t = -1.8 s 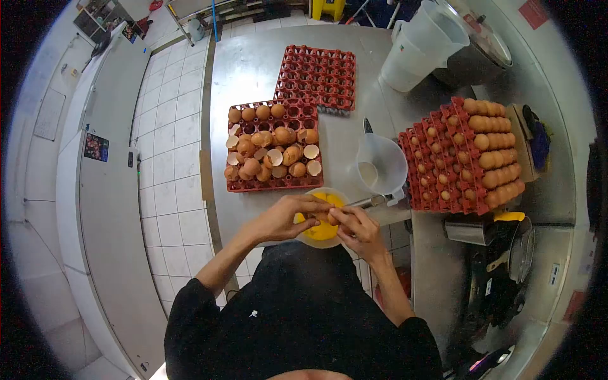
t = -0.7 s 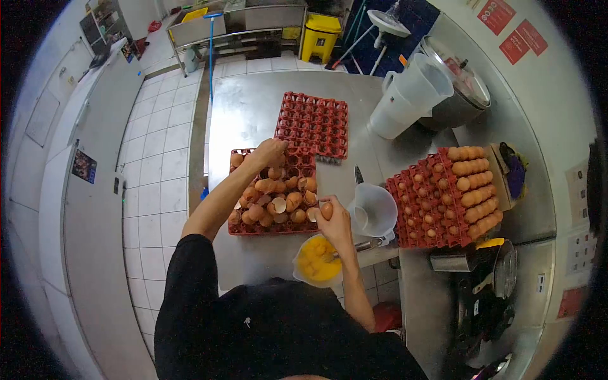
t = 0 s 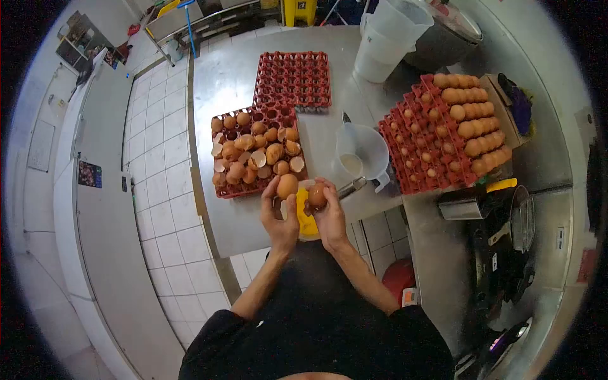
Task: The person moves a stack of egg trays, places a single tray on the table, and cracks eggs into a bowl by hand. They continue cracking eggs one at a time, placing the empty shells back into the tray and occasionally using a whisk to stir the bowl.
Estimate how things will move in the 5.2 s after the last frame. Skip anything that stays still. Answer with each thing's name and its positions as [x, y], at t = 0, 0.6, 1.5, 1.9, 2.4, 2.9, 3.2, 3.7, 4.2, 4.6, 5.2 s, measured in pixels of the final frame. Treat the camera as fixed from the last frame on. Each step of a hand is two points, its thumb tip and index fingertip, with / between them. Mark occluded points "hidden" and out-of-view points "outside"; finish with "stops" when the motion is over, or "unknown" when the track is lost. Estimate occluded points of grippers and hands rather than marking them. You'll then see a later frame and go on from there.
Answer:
brown egg: [317, 196] [315, 206] [297, 201] [265, 140] hidden hidden hidden hidden hidden hidden hidden
brown egg: [287, 186] [299, 214] [273, 206] [227, 146] [219, 195] [253, 165] [292, 192] [292, 212] [277, 205] [208, 136] [212, 201]
brown egg: [243, 119] [243, 119] [243, 119] [243, 119] [240, 118] [293, 168] [322, 200] [317, 213] [307, 207] [234, 127] hidden
left hand: [301, 195]/[288, 176] [306, 212]/[300, 186] [292, 210]/[292, 185] [253, 148]/[246, 133] [241, 198]/[241, 185] [276, 173]/[257, 154] [305, 199]/[298, 178] [304, 220]/[310, 200] [292, 214]/[298, 193] [228, 135]/[220, 122] [228, 201]/[226, 192]
right hand: [327, 186]/[316, 177] [319, 202]/[316, 190] [310, 208]/[299, 181] [269, 140]/[264, 120] [236, 117]/[237, 107] [299, 164]/[286, 155] [330, 193]/[321, 184] [314, 220]/[316, 199] [313, 214]/[304, 183] [242, 134]/[234, 115] [225, 121]/[225, 109]

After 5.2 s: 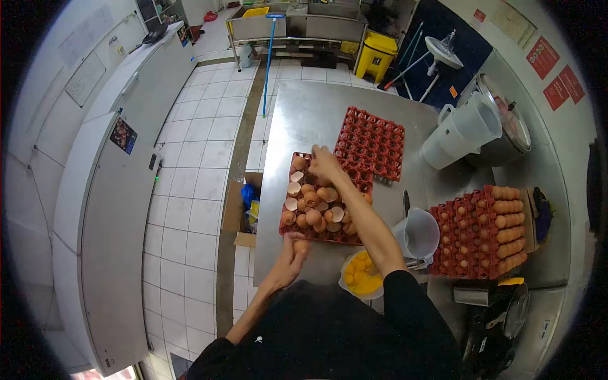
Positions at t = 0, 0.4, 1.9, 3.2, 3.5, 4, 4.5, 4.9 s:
brown egg: [301, 246] [372, 239] [320, 203] [376, 255] [382, 265] [375, 277] [373, 270] [351, 228]
brown egg: [313, 166] [378, 241] [338, 196] hidden hidden hidden hidden hidden
brown egg: [298, 163] [298, 163] [298, 163] [382, 259] [389, 273] [387, 282] [388, 279] [375, 248]
left hand: [308, 247]/[302, 236] [374, 248]/[368, 230] [333, 206]/[327, 188] [375, 256]/[372, 238] [386, 268]/[382, 249] [373, 282]/[375, 265] [368, 277]/[380, 264] [351, 231]/[354, 214]
right hand: [310, 163]/[312, 151] [392, 236]/[381, 223] [339, 208]/[339, 182] [393, 256]/[385, 244] [384, 272]/[389, 259] [377, 284]/[382, 268] [383, 281]/[388, 266] [371, 245]/[369, 234]

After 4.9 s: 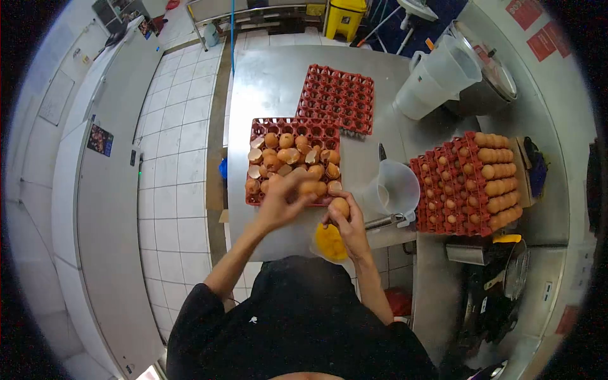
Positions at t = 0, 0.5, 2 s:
brown egg: [339, 208] [347, 213] [365, 251]
left hand: [310, 192]/[310, 172] [325, 211]/[330, 186] [351, 245]/[353, 227]
right hand: [333, 205]/[331, 193] [352, 213]/[350, 198] [359, 250]/[360, 233]

